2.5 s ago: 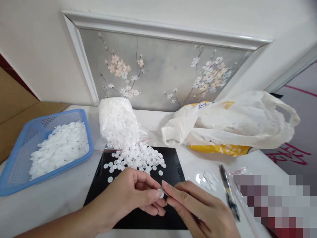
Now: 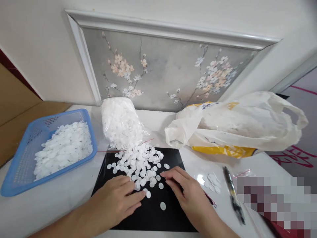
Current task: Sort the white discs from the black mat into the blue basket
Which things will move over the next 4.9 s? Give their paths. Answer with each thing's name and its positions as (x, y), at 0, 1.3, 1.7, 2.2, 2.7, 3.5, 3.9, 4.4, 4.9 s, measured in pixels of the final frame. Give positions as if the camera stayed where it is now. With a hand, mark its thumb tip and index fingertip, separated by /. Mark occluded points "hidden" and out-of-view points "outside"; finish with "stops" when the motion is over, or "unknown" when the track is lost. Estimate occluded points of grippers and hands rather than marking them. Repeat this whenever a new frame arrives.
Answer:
small metal snips with red handles: (207, 197) (207, 197) (207, 197) (207, 197) (207, 197) (207, 197) (207, 197) (203, 189) (200, 184)
white disc: (163, 206) (164, 205) (163, 200) (163, 198) (161, 199) (160, 202) (155, 200) (166, 200) (183, 192)
left hand: (140, 198)/(146, 196) (149, 190)/(144, 202) (145, 193)/(145, 207) (150, 184)/(144, 195) (153, 188)/(144, 192) (148, 173)/(150, 190) (151, 175)/(157, 197) (161, 183)/(159, 190) (187, 192)/(181, 196)
right hand: (170, 177)/(162, 179) (168, 208)/(168, 208) (160, 197)/(167, 203) (163, 191)/(163, 193) (161, 192)/(158, 195) (155, 196)/(158, 195) (156, 196)/(154, 201) (165, 192)/(167, 193) (197, 184)/(200, 183)

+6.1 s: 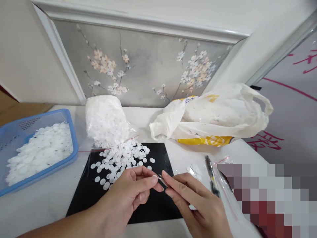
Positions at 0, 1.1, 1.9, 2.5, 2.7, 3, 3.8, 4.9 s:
small metal snips with red handles: (167, 186) (166, 189) (169, 185) (163, 191) (164, 191) hidden hidden hidden
white disc: (156, 178) (159, 182) (157, 185) (157, 189) (157, 189) (157, 190) hidden hidden
left hand: (162, 177)/(157, 181) (163, 181)/(161, 187) (160, 182)/(158, 188) (159, 189)/(158, 192) (159, 188)/(158, 192) (160, 191)/(157, 193) (158, 190)/(166, 184) (112, 170)/(117, 166)
right hand: (172, 190)/(160, 171) (173, 192)/(161, 174) (175, 190)/(162, 175) (171, 195)/(159, 182) (172, 196)/(159, 182) (172, 197)/(159, 183) (176, 182)/(157, 170) (150, 169)/(148, 172)

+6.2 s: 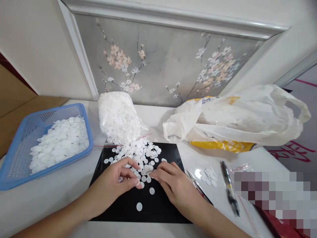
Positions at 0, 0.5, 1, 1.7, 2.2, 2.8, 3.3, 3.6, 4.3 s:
left hand: (140, 177)/(139, 174) (135, 170)/(136, 180) (141, 186)/(141, 186) (138, 174)/(134, 182) (134, 173)/(138, 178) (134, 179)/(133, 191) (145, 205)/(140, 205) (137, 211)/(139, 210) (126, 172)/(125, 179)
right hand: (160, 173)/(149, 178) (160, 170)/(163, 176) (158, 176)/(157, 178) (162, 170)/(158, 175) (160, 162)/(162, 171) (155, 173)/(157, 176) (155, 193)/(154, 195) (156, 190)/(155, 191) (143, 164)/(146, 165)

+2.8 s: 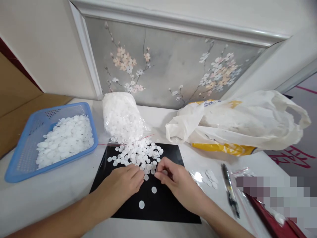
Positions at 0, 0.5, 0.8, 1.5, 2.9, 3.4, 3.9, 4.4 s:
left hand: (137, 177)/(136, 188) (148, 202)/(143, 201) (139, 208)/(141, 208) (129, 170)/(128, 177) (141, 169)/(134, 177) (139, 173)/(131, 177) (144, 171)/(140, 180) (74, 128)/(70, 135)
right hand: (158, 172)/(160, 175) (157, 192)/(156, 193) (158, 188)/(158, 190) (147, 162)/(150, 164) (140, 164)/(140, 169) (141, 177)/(139, 177) (138, 173)/(145, 180) (91, 132)/(86, 126)

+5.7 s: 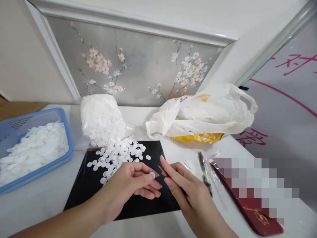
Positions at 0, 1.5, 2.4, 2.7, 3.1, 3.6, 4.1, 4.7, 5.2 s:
small metal snips with red handles: (166, 175) (161, 187) (162, 188) (164, 187) (177, 174) (184, 184) stops
white disc: (152, 175) (154, 181) (154, 183) (153, 184) (144, 190) (134, 198) (123, 206) hidden hidden
left hand: (159, 173)/(157, 177) (160, 182)/(160, 188) (159, 182)/(160, 188) (159, 182)/(159, 188) (157, 180)/(155, 186) (150, 229)/outside (127, 208)/(130, 190) (95, 158)/(91, 178) (115, 185)/(114, 186)
right hand: (169, 177)/(159, 156) (168, 190)/(157, 174) (169, 193)/(157, 178) (170, 191)/(159, 176) (174, 173)/(168, 160) (132, 226)/(138, 221) (119, 212)/(130, 215) (142, 169)/(142, 172) (143, 173)/(142, 174)

